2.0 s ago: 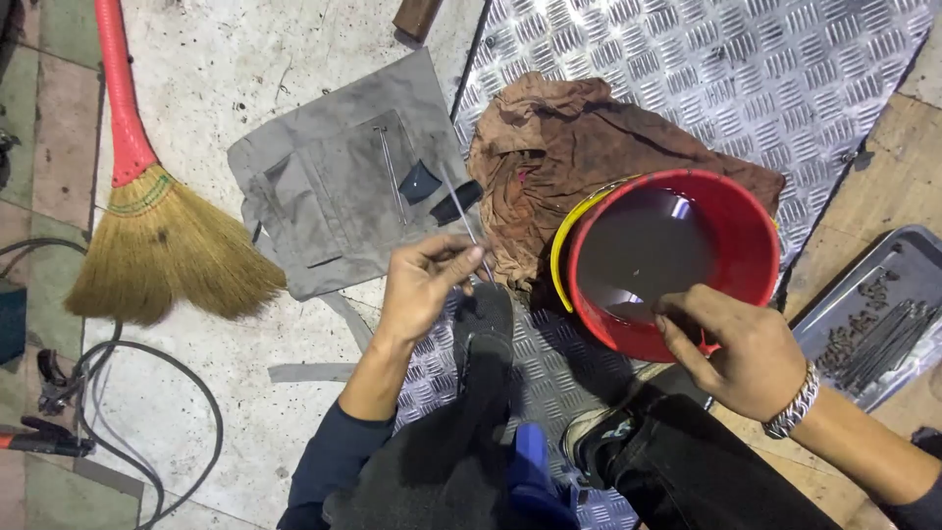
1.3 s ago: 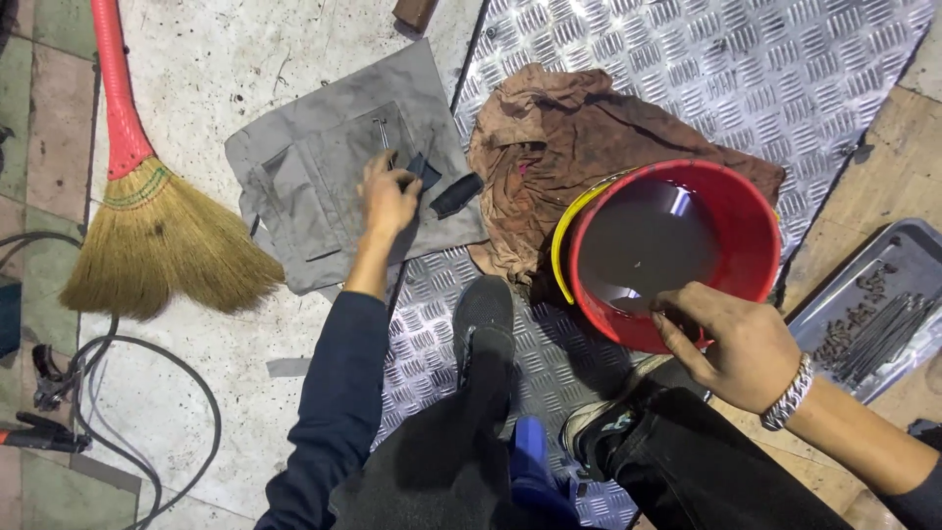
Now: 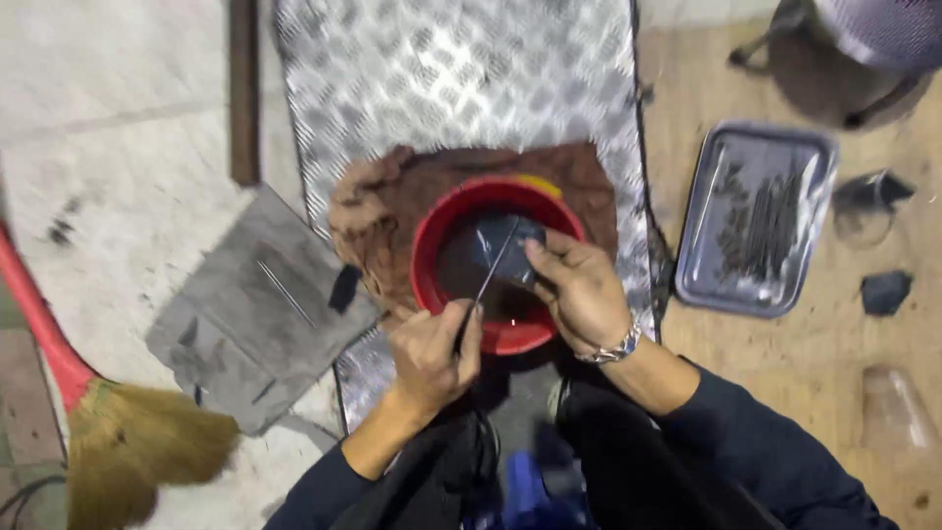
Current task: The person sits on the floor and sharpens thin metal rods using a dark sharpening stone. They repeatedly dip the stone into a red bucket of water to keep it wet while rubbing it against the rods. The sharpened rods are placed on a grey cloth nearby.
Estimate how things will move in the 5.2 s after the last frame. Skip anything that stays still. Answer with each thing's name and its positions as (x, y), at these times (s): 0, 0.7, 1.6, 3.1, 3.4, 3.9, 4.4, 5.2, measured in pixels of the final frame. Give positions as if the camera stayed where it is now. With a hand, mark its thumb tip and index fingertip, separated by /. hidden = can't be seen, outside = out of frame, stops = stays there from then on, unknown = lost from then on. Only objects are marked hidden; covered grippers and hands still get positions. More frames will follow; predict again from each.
thin metal rod with hooked end: (495, 266) (501, 245) (463, 231) (459, 229) (461, 229) (456, 233) (455, 231) (453, 226)
dark abrasive sharpening piece: (509, 247) (522, 226) (481, 222) (462, 238) (471, 217) (463, 234) (468, 236) (470, 232)
left hand: (477, 300)/(475, 305) (480, 303)/(469, 291) (445, 284)/(459, 288) (437, 282)/(432, 273) (436, 285)/(431, 272) (436, 285)/(440, 283) (435, 283)/(432, 280) (432, 285)/(448, 294)
right hand: (520, 249)/(508, 243) (541, 229)/(522, 234) (515, 206)/(495, 202) (484, 243)/(468, 209) (499, 227)/(481, 205) (481, 237)/(466, 214) (487, 226)/(468, 211) (493, 219)/(471, 208)

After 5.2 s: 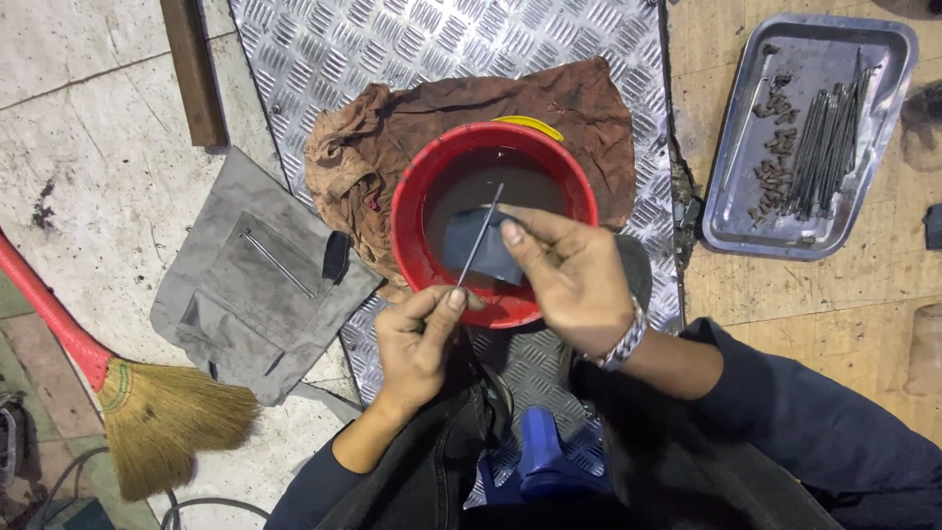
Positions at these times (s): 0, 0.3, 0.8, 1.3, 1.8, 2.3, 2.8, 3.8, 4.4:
thin metal rod with hooked end: (480, 236) (480, 236) (478, 234) (482, 236) (470, 235) (482, 242) (488, 240) (502, 214) (494, 210)
dark abrasive sharpening piece: (481, 244) (483, 234) (482, 241) (481, 236) (485, 236) (486, 239) (491, 237) (517, 196) (498, 214)
left hand: (461, 296)/(479, 305) (450, 293)/(476, 319) (448, 287)/(474, 314) (460, 294)/(459, 285) (451, 293)/(450, 287) (454, 297)/(454, 289) (462, 297)/(459, 286) (469, 295)/(494, 311) (464, 282)/(459, 314)
right hand: (510, 228)/(491, 218) (507, 222)/(488, 209) (512, 222)/(495, 211) (509, 225)/(496, 210) (510, 227)/(494, 211) (515, 226)/(496, 217) (519, 221)/(502, 209) (520, 172)/(524, 165) (509, 208)/(500, 233)

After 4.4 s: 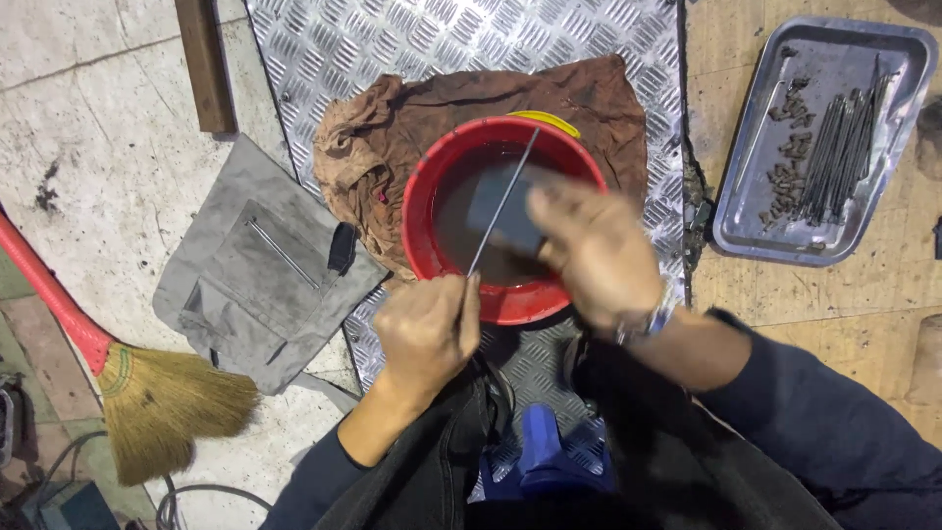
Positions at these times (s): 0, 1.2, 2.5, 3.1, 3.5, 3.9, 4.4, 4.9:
thin metal rod with hooked end: (503, 203) (521, 209) (511, 245) (501, 234) (514, 234) (517, 227) (520, 227) (521, 220)
dark abrasive sharpening piece: (509, 208) (521, 207) (521, 240) (508, 247) (522, 228) (534, 213) (531, 207) (528, 194)
left hand: (472, 275)/(465, 309) (452, 275)/(481, 266) (506, 303)/(511, 314) (506, 301)/(507, 316) (506, 294)/(505, 294) (499, 282)/(497, 274) (491, 288)/(491, 260) (493, 289)/(493, 255)
right hand: (521, 202)/(511, 227) (518, 179)/(516, 180) (526, 224)/(512, 216) (505, 230)/(492, 229) (526, 214)/(510, 209) (540, 191)/(518, 187) (533, 196)/(518, 190) (531, 187)/(518, 187)

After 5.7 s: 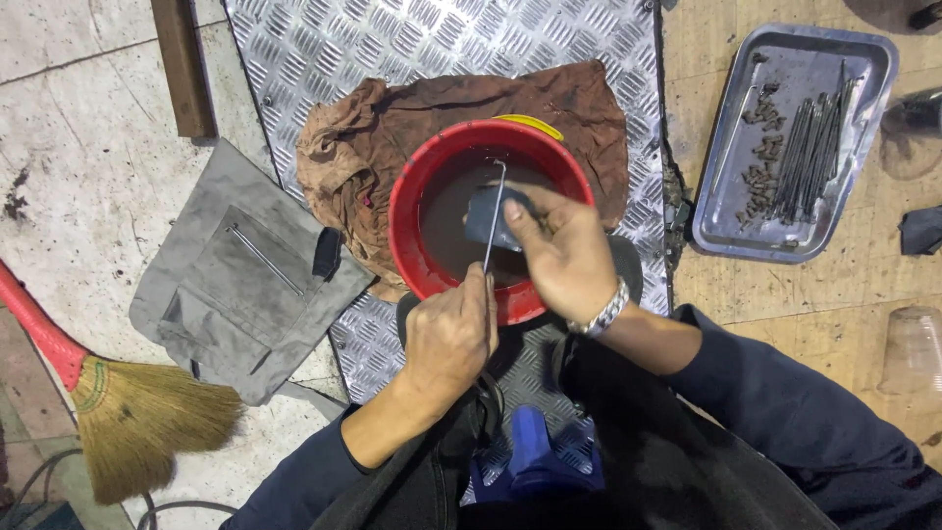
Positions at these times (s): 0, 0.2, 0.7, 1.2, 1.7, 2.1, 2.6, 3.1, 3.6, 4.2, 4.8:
thin metal rod with hooked end: (495, 218) (496, 219) (492, 218) (492, 217) (495, 223) (498, 227) (499, 227) (503, 239) (520, 256) (505, 249) (520, 288)
dark abrasive sharpening piece: (497, 216) (499, 209) (490, 230) (496, 223) (505, 220) (508, 213) (515, 206) (534, 222) (548, 231) (563, 259) (567, 256)
left hand: (488, 278)/(478, 261) (490, 281)/(482, 265) (488, 277)/(490, 270) (483, 275)/(493, 276) (484, 280)/(489, 281) (485, 282)/(484, 280) (483, 278)/(479, 271) (484, 286)/(488, 277) (490, 304)/(496, 287) (488, 308)/(513, 304) (511, 343)/(526, 324)
right hand: (503, 201)/(486, 199) (508, 198)/(492, 195) (498, 202)/(478, 200) (493, 200)/(478, 200) (501, 204)/(485, 200) (512, 196)/(492, 190) (523, 192)/(504, 188) (562, 210)/(555, 186) (554, 241)/(534, 188) (535, 250)/(542, 232) (538, 254)/(541, 239)

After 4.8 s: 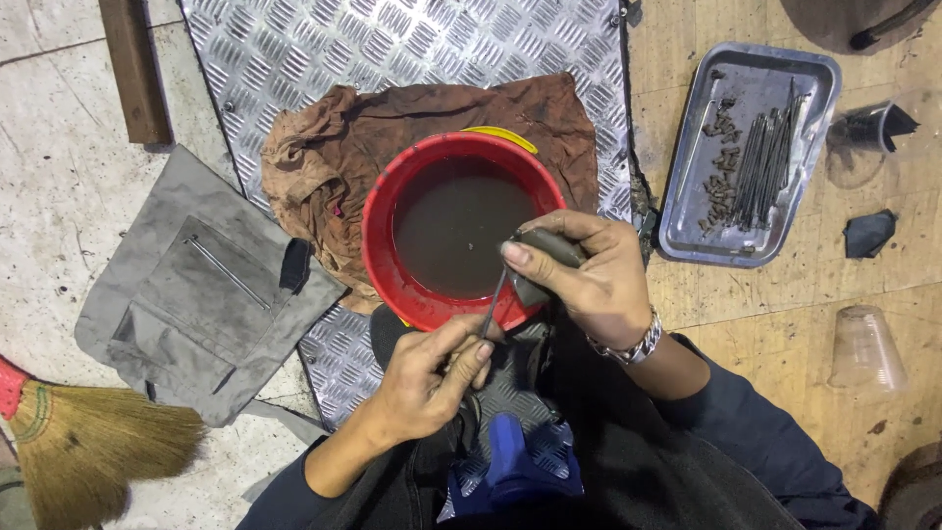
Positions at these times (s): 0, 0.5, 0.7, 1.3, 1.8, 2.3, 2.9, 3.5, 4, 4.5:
thin metal rod with hooked end: (496, 294) (496, 283) (500, 297) (493, 292) (486, 290) (480, 292) (487, 277) stops
dark abrasive sharpening piece: (542, 262) (539, 263) (537, 270) (531, 266) (527, 266) (522, 265) (505, 305) (522, 272) (528, 254) (523, 254)
left hand: (489, 350)/(503, 330) (479, 338)/(478, 308) (479, 348)/(495, 332) (471, 355)/(496, 349) (462, 350)/(489, 352) (454, 346)/(482, 350) stops
right hand: (513, 261)/(516, 246) (511, 253)/(520, 243) (528, 251)/(528, 233) (508, 267)/(505, 249) (503, 243)/(511, 256) (500, 245)/(510, 249) (474, 289)/(491, 295) (482, 274)/(501, 264) (495, 243)/(518, 236) (494, 239)/(510, 238)

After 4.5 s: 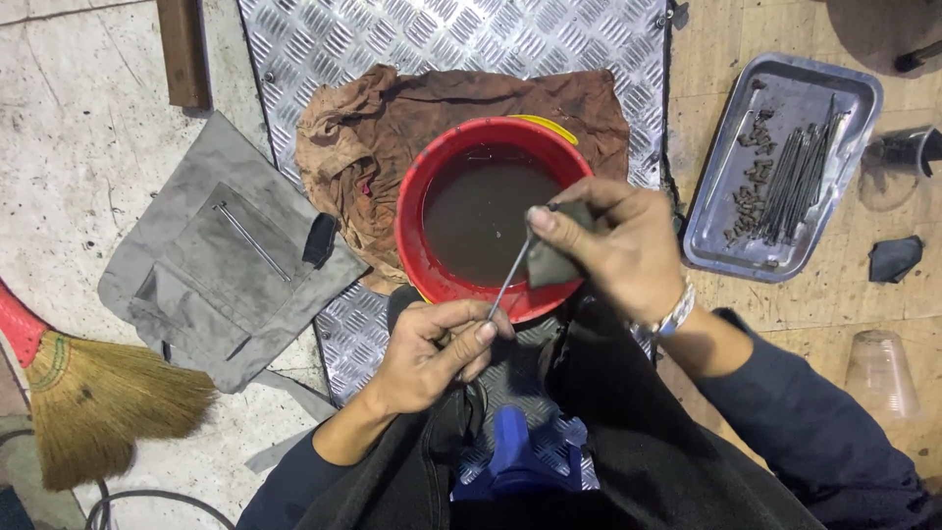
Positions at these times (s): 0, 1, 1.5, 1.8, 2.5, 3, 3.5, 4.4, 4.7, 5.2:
thin metal rod with hooked end: (514, 268) hidden hidden hidden hidden (248, 239) (368, 227) (696, 191) (696, 191) hidden
dark abrasive sharpening piece: (556, 246) (520, 288) (543, 232) (540, 228) (530, 214) (512, 197) (560, 259) (828, 225) (808, 245) (749, 208)
left hand: (486, 329)/(506, 333) (332, 270)/(365, 265) (484, 237)/(489, 215) (488, 226)/(493, 222) (406, 248)/(400, 206) (283, 237)/(270, 232) (271, 130)/(257, 121) (809, 144)/(798, 143) (801, 148)/(795, 152) (859, 67)/(838, 31)
right hand: (530, 229)/(544, 230) (513, 273)/(516, 271) (534, 235)/(536, 218) (524, 227)/(525, 207) (559, 222)/(551, 194) (533, 214)/(525, 197) (571, 273)/(570, 245) (822, 228)/(830, 222) (798, 234)/(801, 234) (759, 216)/(772, 195)

